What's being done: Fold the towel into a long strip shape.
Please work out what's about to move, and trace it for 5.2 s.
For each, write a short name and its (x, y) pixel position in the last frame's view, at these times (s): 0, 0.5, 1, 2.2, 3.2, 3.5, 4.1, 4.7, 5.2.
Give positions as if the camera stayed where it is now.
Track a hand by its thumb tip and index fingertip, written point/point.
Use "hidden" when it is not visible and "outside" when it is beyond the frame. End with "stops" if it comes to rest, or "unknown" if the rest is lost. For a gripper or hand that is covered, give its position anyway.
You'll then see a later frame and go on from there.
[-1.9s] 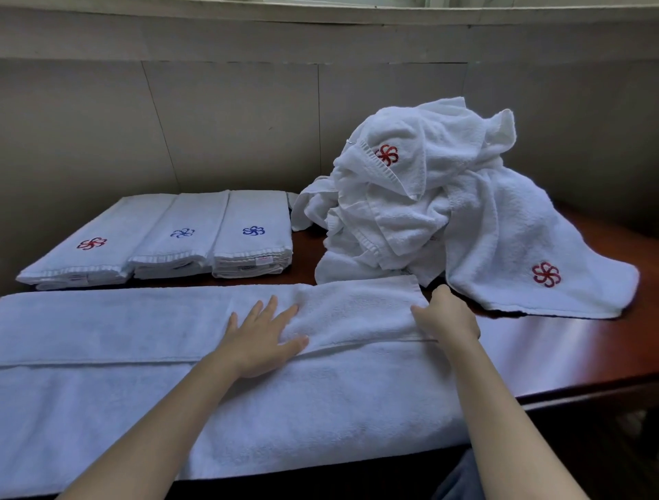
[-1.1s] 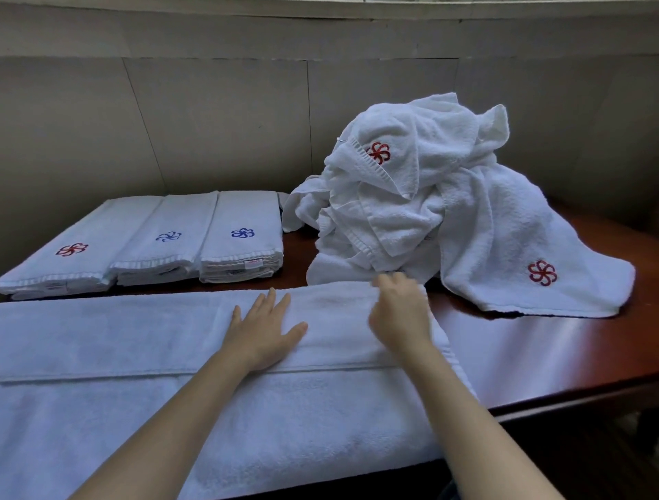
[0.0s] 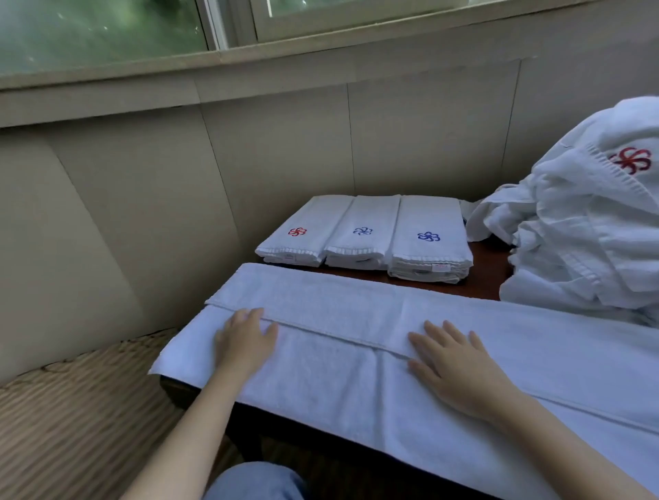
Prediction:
white towel with red flower emblem: (386, 356) (381, 352) (394, 301) (401, 320) (411, 349) (408, 349) (408, 338) (408, 338) (393, 338)
left hand: (272, 320)/(261, 305) (261, 384)/(279, 371) (227, 259)/(232, 247) (386, 290)/(371, 280) (427, 314)/(419, 299) (426, 319)/(411, 297) (306, 288)/(306, 299) (329, 293)/(325, 286) (263, 289)/(255, 299)
right hand: (407, 358)/(405, 330) (383, 397)/(383, 393) (446, 271)/(453, 280) (442, 287)/(456, 295) outside (521, 335)/(521, 328) (476, 330)/(479, 308) (376, 345)/(378, 319) (360, 329)/(365, 304)

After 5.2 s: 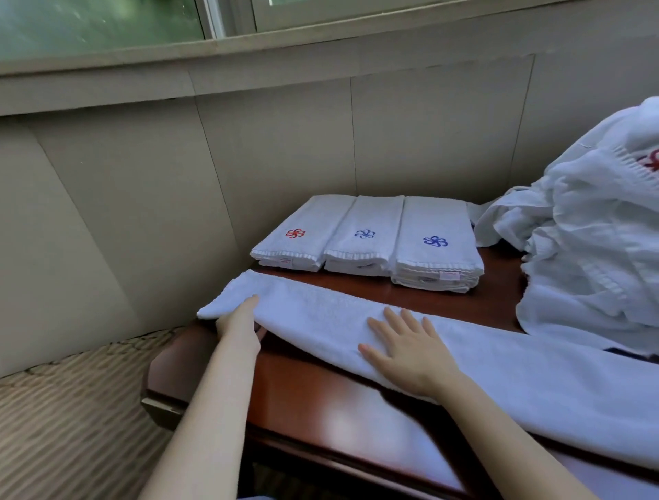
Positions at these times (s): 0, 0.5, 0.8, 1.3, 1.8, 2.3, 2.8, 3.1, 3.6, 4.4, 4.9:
white towel with red flower emblem: (396, 350) (470, 365) (471, 364) (539, 377) (558, 387) (553, 380) (514, 404) (481, 394) (469, 380) (308, 196) (309, 221)
left hand: (257, 296)/(249, 306) (464, 375)/(490, 344) (431, 303)/(434, 307) (461, 353)/(406, 316) (481, 366)/(428, 332) (486, 376)/(460, 352) (445, 330)/(402, 298) (423, 311)/(412, 296) (420, 311)/(426, 281) (281, 162)/(272, 179) (289, 229)/(284, 236)
right hand: (362, 344)/(368, 315) (561, 300)/(501, 324) (572, 352)/(563, 340) outside outside (600, 355)/(601, 327) (567, 370)/(565, 364) (534, 350)/(531, 357) (497, 329)/(480, 308) (342, 181)/(335, 169) (341, 212)/(330, 205)

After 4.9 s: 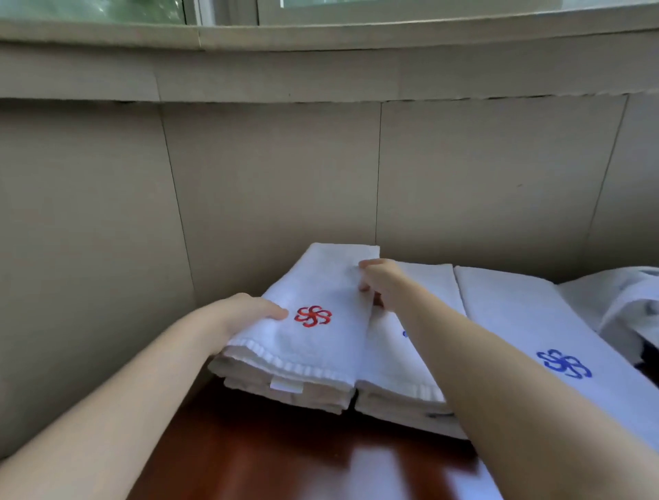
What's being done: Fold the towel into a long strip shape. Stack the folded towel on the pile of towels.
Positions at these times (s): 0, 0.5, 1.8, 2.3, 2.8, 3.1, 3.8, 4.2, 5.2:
left hand: (287, 314)/(276, 324) (283, 307)/(259, 309) outside outside outside outside outside outside outside
right hand: (369, 287)/(351, 273) (368, 281)/(357, 268) outside unknown

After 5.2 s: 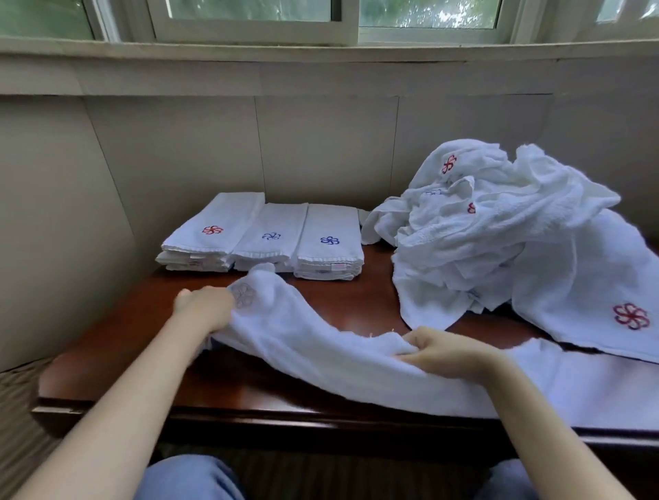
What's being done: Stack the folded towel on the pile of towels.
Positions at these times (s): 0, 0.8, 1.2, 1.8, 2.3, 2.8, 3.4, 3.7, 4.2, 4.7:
white towel with red flower emblem: (345, 366) (344, 323) (345, 327) (332, 350) (337, 378) (324, 381) (307, 373) (295, 371) (305, 371) (315, 378)
left hand: (215, 309)/(222, 317) (335, 319)/(329, 302) (309, 326)/(302, 324) (327, 316)/(318, 331) (322, 317)/(326, 283) (221, 298)/(205, 301) (181, 340)/(164, 354) (85, 306)/(89, 295) (209, 328)/(198, 309) (228, 317)/(225, 302)
right hand: (384, 358)/(411, 366) (435, 378)/(445, 337) (506, 316)/(508, 323) (477, 311)/(505, 286) (497, 314)/(490, 303) (397, 332)/(416, 311) (273, 323)/(285, 299) (282, 310)/(286, 292) (367, 308)/(357, 289) (458, 329)/(462, 324)

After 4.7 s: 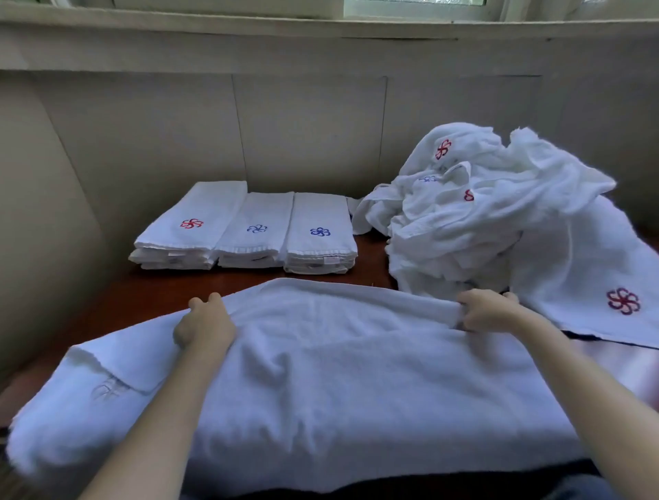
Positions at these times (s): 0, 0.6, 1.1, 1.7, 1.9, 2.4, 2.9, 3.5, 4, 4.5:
white towel with red flower emblem: (314, 381) (334, 333) (301, 361) (321, 368) (324, 371) (329, 372) (337, 371) (312, 370) (302, 367) (297, 361)
left hand: (216, 320)/(211, 303) (158, 225)/(170, 217) (141, 339)/(137, 310) (97, 351)/(72, 333) (119, 317)/(123, 327) (135, 310)/(119, 303) (94, 298)/(92, 310) (278, 312)/(267, 297) (278, 309)/(279, 298) (276, 309)/(277, 299)
right hand: (458, 321)/(462, 317) (525, 226)/(518, 218) (458, 352)/(458, 354) (297, 309)/(300, 313) (243, 322)/(244, 319) (240, 314)/(245, 305) (242, 310)/(246, 303) (355, 306)/(360, 305) (508, 337)/(535, 322) (519, 333)/(507, 308)

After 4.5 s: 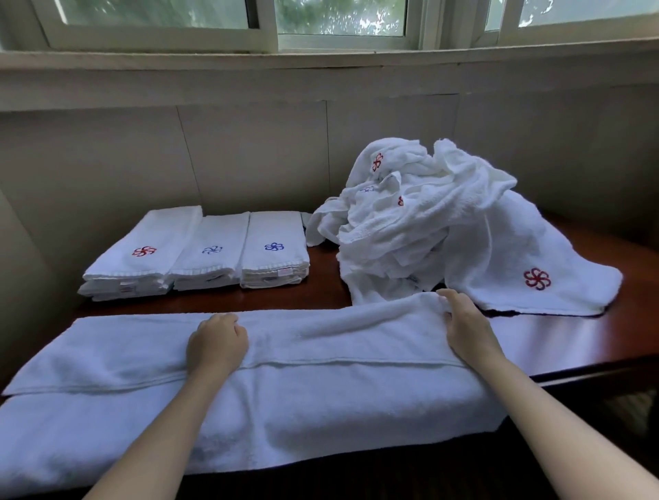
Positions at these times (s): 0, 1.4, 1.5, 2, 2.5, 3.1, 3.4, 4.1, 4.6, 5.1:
white towel with red flower emblem: (257, 371) (294, 373) (293, 373) (292, 369) (302, 368) (300, 372) (295, 367) stops
left hand: (231, 323)/(233, 313) (274, 331)/(263, 313) (266, 329)/(255, 311) (310, 317)/(304, 311) (315, 330)/(303, 306) (298, 340)/(289, 313) (294, 335)/(283, 311) (295, 333)/(283, 310) (220, 329)/(205, 313) (248, 395)/(253, 356)
right hand: (451, 315)/(440, 296) (400, 320)/(404, 309) (397, 322)/(397, 308) (474, 319)/(485, 310) (433, 301)/(445, 284) (426, 306)/(429, 297) (382, 341)/(385, 344) (435, 345)/(426, 341) (334, 327)/(336, 306) (308, 348)/(311, 345)

